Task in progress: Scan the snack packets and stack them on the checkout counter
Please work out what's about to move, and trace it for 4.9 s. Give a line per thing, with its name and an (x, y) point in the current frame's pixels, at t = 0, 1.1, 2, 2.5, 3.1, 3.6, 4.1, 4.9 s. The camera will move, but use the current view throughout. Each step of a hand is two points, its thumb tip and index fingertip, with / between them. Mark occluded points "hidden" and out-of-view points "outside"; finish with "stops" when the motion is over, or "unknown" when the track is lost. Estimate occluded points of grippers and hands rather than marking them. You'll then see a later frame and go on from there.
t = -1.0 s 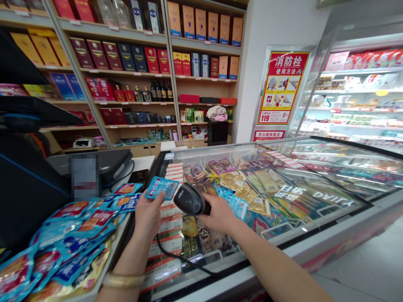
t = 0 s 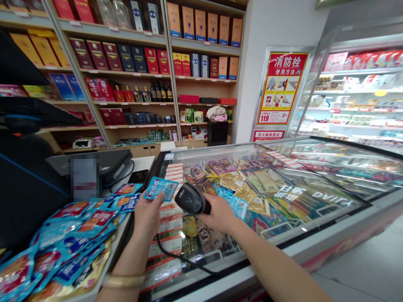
black handheld barcode scanner: (191, 200) (281, 167) (228, 170) (202, 182) (201, 187) (197, 194) (195, 198) (198, 192)
small blue snack packet: (161, 190) (228, 193) (225, 197) stops
small blue snack packet: (127, 204) (127, 204) (133, 201) (132, 201) (158, 182) (160, 183) stops
left hand: (166, 191)/(158, 187) (226, 194)/(221, 182) (129, 209)/(135, 190) (128, 209)/(138, 198) (155, 180)/(156, 183) (158, 188)/(157, 185) (163, 186)/(160, 185) (162, 187)/(160, 187)
right hand: (200, 215)/(198, 208) (277, 176)/(276, 179) (229, 184)/(228, 179) (205, 197)/(204, 191) (206, 203)/(205, 196) (205, 208)/(204, 203) (204, 212)/(203, 205) (207, 206)/(205, 199)

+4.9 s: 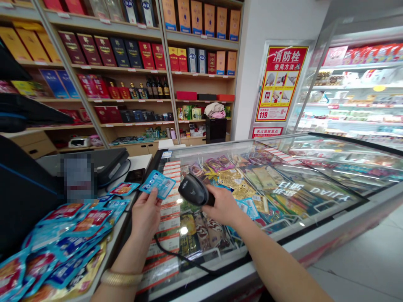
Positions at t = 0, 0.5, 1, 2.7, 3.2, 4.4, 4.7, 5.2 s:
black handheld barcode scanner: (195, 191) (272, 158) (288, 164) (199, 188) (201, 186) (191, 201) (191, 201) (193, 196)
small blue snack packet: (157, 185) (208, 189) (230, 190) stops
small blue snack packet: (125, 189) (125, 189) (125, 189) (122, 164) (170, 183) (174, 184) stops
left hand: (158, 187)/(157, 186) (208, 186)/(206, 186) (231, 189)/(229, 190) (119, 166)/(122, 166) (175, 186)/(167, 183) (182, 192)/(176, 186) stops
right hand: (204, 206)/(202, 198) (267, 170)/(269, 172) (282, 173)/(282, 176) (206, 201)/(203, 192) (207, 200)/(205, 191) (203, 215)/(201, 211) (203, 215)/(201, 210) (204, 211)/(201, 205)

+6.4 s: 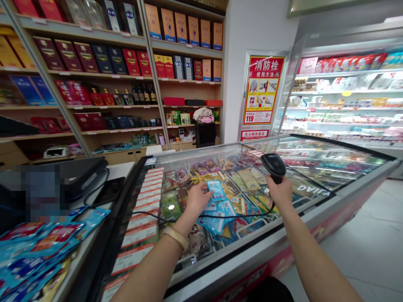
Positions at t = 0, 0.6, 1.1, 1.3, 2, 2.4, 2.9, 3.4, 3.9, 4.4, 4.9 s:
black handheld barcode scanner: (273, 166) (228, 169) (190, 184) (192, 188) (192, 188) (190, 190) (185, 198) (184, 199) (184, 199) (202, 181) (259, 167)
small blue snack packet: (201, 189) (214, 192) hidden hidden hidden hidden hidden hidden hidden hidden hidden
small blue snack packet: (94, 221) (97, 217) (99, 213) (103, 214) (126, 194) (140, 192) (150, 190) (151, 190) (150, 191) (158, 193) (204, 190)
right hand: (267, 175)/(268, 179) (228, 181)/(230, 178) (194, 198)/(193, 192) (197, 201)/(196, 197) (195, 201)/(195, 196) (194, 203)/(193, 196) (194, 211)/(189, 205) (194, 212)/(191, 207) (194, 212)/(192, 207) (207, 195)/(206, 189) (257, 176)/(259, 177)

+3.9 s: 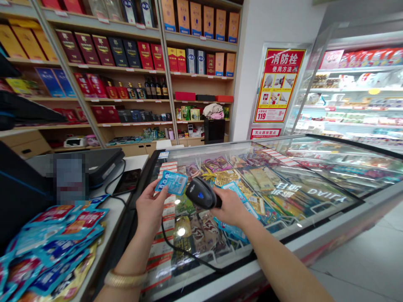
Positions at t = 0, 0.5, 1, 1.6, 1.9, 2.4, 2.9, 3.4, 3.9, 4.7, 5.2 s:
black handheld barcode scanner: (202, 194) (220, 177) (281, 165) (284, 167) (286, 167) (245, 167) (219, 178) (210, 191) (204, 197) (204, 198) (259, 166)
small blue snack packet: (171, 183) (179, 186) (226, 186) (231, 193) (227, 198) stops
small blue snack packet: hidden hidden hidden hidden hidden (90, 220) (90, 205) (170, 184) (173, 188) (170, 189) (188, 192)
left hand: (170, 186)/(163, 180) (176, 187)/(170, 181) (220, 184)/(216, 179) (218, 189)/(215, 179) (191, 196)/(190, 185) (107, 215)/(81, 225) (103, 204)/(99, 192) (167, 183)/(165, 178) (169, 189)/(168, 181) (167, 189)/(165, 183) (186, 192)/(184, 184)
right hand: (212, 208)/(210, 202) (226, 191)/(224, 185) (278, 175)/(279, 176) (281, 176)/(282, 176) (282, 176)/(284, 177) (244, 181)/(246, 179) (222, 192)/(221, 188) (216, 204)/(213, 198) (213, 210)/(209, 202) (212, 211)/(210, 205) (257, 178)/(258, 177)

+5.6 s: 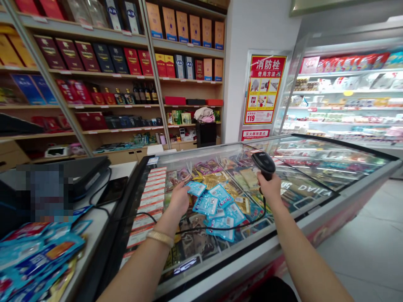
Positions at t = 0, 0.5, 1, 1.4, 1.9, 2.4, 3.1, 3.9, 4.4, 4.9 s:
black handheld barcode scanner: (264, 164) (258, 166) (222, 168) (193, 181) (192, 191) (191, 196) (187, 203) (191, 197) (254, 163) (279, 166)
small blue snack packet: hidden hidden (51, 253) (41, 263) (108, 212) (152, 195) (153, 198) (153, 199) (186, 191) (194, 192)
right hand: (258, 173)/(259, 178) (254, 175)/(256, 179) (220, 179)/(223, 179) (197, 195)/(196, 190) (198, 204)/(195, 197) (199, 208)/(195, 200) (197, 214)/(193, 205) (201, 208)/(198, 201) (249, 175)/(251, 173) (271, 174)/(272, 177)

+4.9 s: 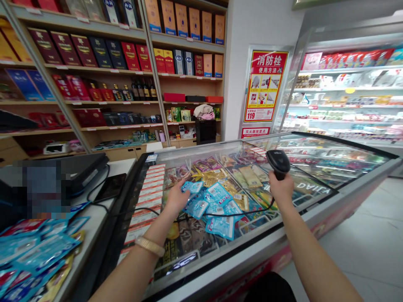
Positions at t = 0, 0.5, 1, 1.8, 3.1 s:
black handheld barcode scanner: (278, 164) (267, 162) (212, 166) (200, 184) (189, 201)
small blue snack packet: (192, 189) (184, 192) stops
small blue snack packet: (52, 250) (52, 250) (53, 234) (68, 236) (156, 195)
left hand: (189, 191)/(188, 181) (172, 198)/(173, 183) (75, 235)/(62, 224) (73, 241)/(67, 221) (156, 193)/(154, 189)
right hand: (270, 172)/(271, 175) (260, 171)/(263, 172) (211, 179)/(214, 177) (204, 195)/(203, 188) (201, 212)/(195, 204)

